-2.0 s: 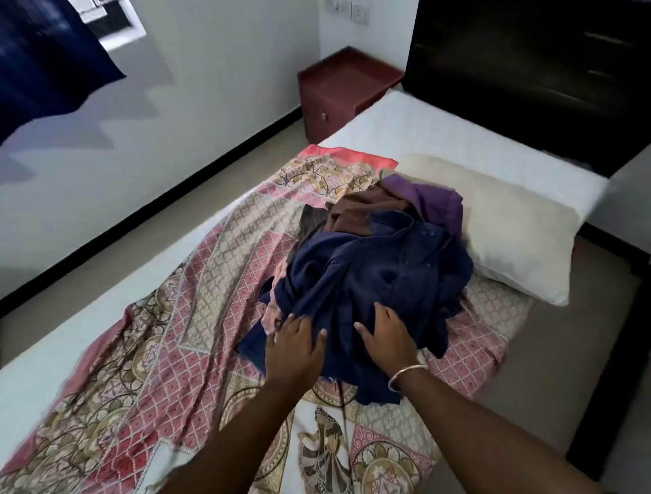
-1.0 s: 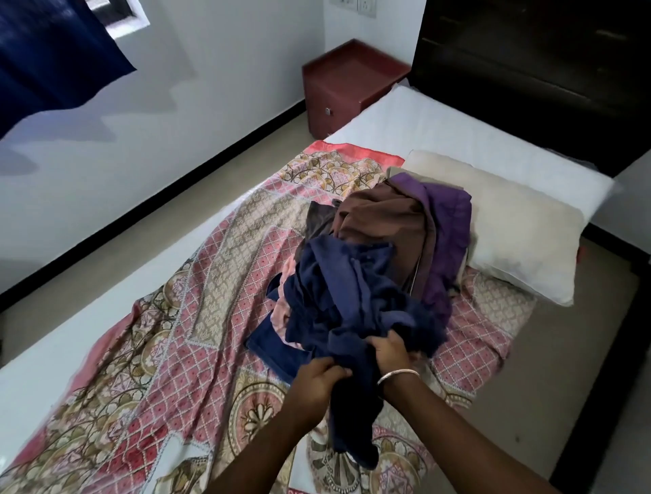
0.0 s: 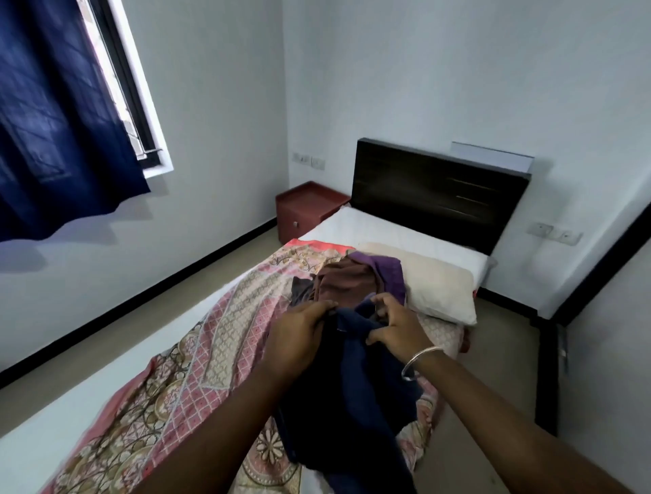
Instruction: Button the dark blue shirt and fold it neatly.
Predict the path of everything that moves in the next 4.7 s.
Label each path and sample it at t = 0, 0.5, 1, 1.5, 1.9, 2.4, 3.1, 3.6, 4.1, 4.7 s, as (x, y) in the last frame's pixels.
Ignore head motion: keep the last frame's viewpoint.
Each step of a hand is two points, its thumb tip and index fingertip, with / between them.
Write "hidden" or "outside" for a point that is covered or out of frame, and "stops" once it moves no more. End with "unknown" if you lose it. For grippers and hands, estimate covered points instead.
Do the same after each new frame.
dark blue button-up shirt: (348, 402) (349, 363) (358, 342) (351, 337) (351, 349) (323, 406) (350, 363) (344, 379) (344, 392) (343, 398)
left hand: (324, 317)/(336, 304) (349, 267)/(362, 249) (298, 238)/(340, 235) (298, 215)/(326, 215) (295, 192)/(321, 190) (237, 312)/(256, 297) (330, 277)/(339, 267) (333, 387)/(328, 358) (332, 407)/(332, 366) (333, 407)/(331, 373)
right hand: (367, 341)/(365, 305) (387, 285)/(377, 257) (436, 236)/(402, 219) (415, 207)/(424, 212) (387, 268)/(384, 275) (397, 294)/(398, 290) (387, 279)/(383, 281) (335, 402)/(336, 392) (316, 447)/(329, 407) (313, 439)/(330, 407)

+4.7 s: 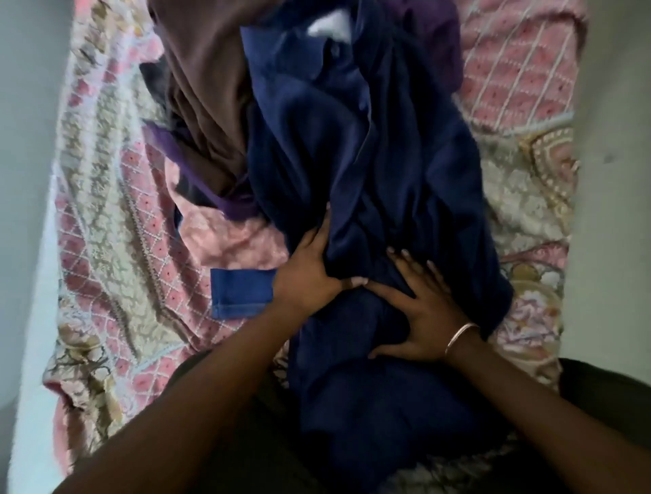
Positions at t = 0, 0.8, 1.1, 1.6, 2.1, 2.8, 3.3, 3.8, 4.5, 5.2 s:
dark blue button-up shirt: (381, 244) (352, 323) (360, 349) (360, 423) (372, 399) (357, 397) (364, 392) (376, 361) (377, 375) (386, 452)
left hand: (373, 279)/(331, 211) (322, 321)/(307, 314) (319, 361)/(295, 369) (379, 442)/(390, 459) (394, 422)/(382, 407) (307, 336)/(281, 368) (316, 353)/(304, 347) (406, 398)/(383, 389) (390, 391)/(390, 405) (382, 443)/(386, 452)
right hand: (367, 350)/(366, 272) (335, 389)/(357, 345) (351, 396)/(348, 392) (355, 446)/(363, 443) (375, 453)/(354, 433) (350, 477)/(357, 459) (394, 454)/(413, 464) (441, 417)/(437, 445) (478, 423)/(473, 433) (373, 493)/(402, 470)

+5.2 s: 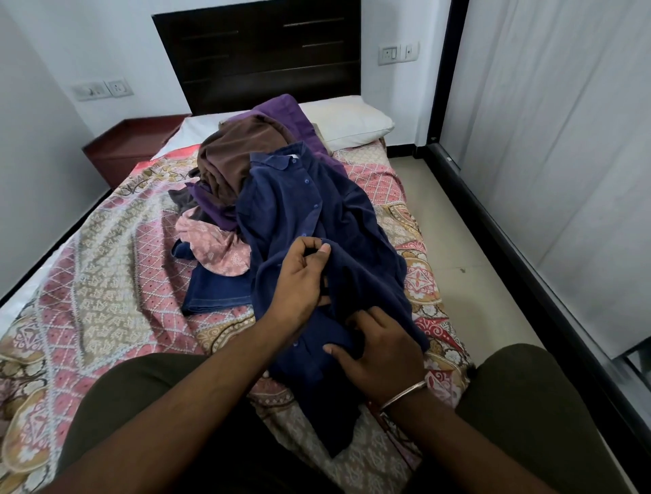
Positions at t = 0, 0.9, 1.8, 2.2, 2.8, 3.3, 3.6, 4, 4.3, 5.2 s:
dark blue button-up shirt: (331, 265) (322, 262) (329, 262) (322, 263) (322, 269) stops
left hand: (326, 244)/(329, 249) (344, 284)/(346, 279) (338, 267)/(342, 262) (323, 272)/(324, 265) (317, 273)/(313, 271) (301, 352)/(281, 356) (311, 356)/(292, 358) (302, 354)/(295, 350) (307, 338)/(303, 339) (308, 310)/(308, 313)
right hand: (329, 338)/(349, 329) (406, 282)/(400, 289) (350, 323)/(373, 302) (360, 324)/(363, 319) (339, 379)/(344, 368) (315, 370)/(323, 361) (322, 358)/(336, 352) (325, 352)/(338, 331) (348, 340)/(343, 325) (339, 326)/(341, 329)

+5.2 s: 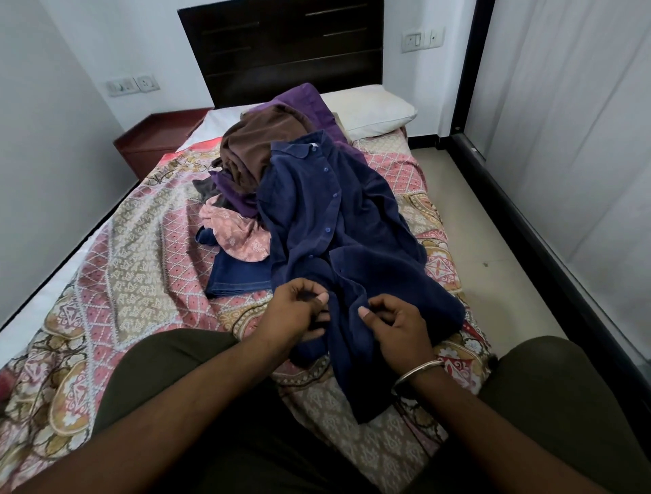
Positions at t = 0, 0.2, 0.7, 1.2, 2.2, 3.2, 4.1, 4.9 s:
left hand: (327, 293)/(327, 295) (321, 290)/(325, 289) (328, 283)/(329, 283) (332, 285)/(332, 287) (335, 290)/(334, 291) (335, 300)/(334, 308) (340, 301)/(342, 304) (341, 292)/(343, 295)
right hand: (358, 310)/(360, 313) (370, 304)/(375, 294) (336, 332)/(348, 329) (330, 336)/(342, 330) (339, 329)/(347, 326) (381, 313)/(387, 318) (363, 309)/(366, 311) (371, 295)/(375, 293)

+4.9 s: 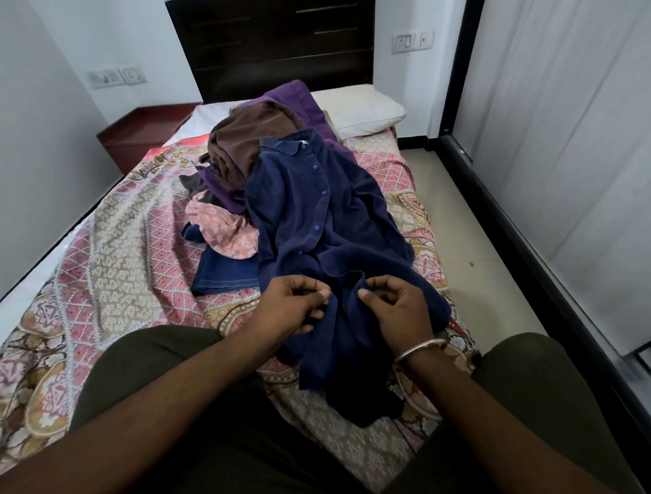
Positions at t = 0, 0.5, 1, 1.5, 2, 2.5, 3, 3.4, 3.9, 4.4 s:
left hand: (328, 288)/(330, 292) (334, 301)/(334, 307) (329, 296)/(332, 301) (333, 304)/(334, 308) (329, 306)/(332, 309) (329, 303)/(331, 303) (336, 306)/(333, 307) (331, 311)/(328, 307) (336, 317)/(331, 307) (340, 342)/(337, 333)
right hand: (358, 291)/(362, 289) (339, 310)/(339, 307) (345, 310)/(346, 309) (339, 309)/(342, 310) (339, 310)/(334, 304) (337, 313)/(335, 307) (333, 320)/(337, 312) (330, 322)/(336, 315) (335, 325)/(337, 318) (340, 332)/(348, 331)

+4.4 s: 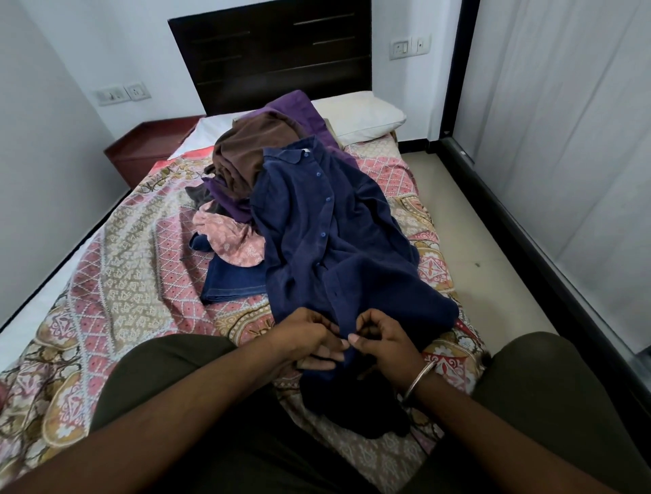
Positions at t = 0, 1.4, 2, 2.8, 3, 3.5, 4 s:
left hand: (348, 347)/(345, 338) (330, 315)/(329, 308) (334, 303)/(333, 304) (333, 291)/(334, 296) (334, 292)/(336, 296) (339, 291)/(343, 296) (338, 296)/(340, 296)
right hand: (348, 337)/(356, 335) (331, 301)/(348, 296) (347, 301)/(349, 296) (343, 296)/(344, 291) (342, 298)/(341, 290) (344, 303)/(340, 292) (340, 304)/(344, 296)

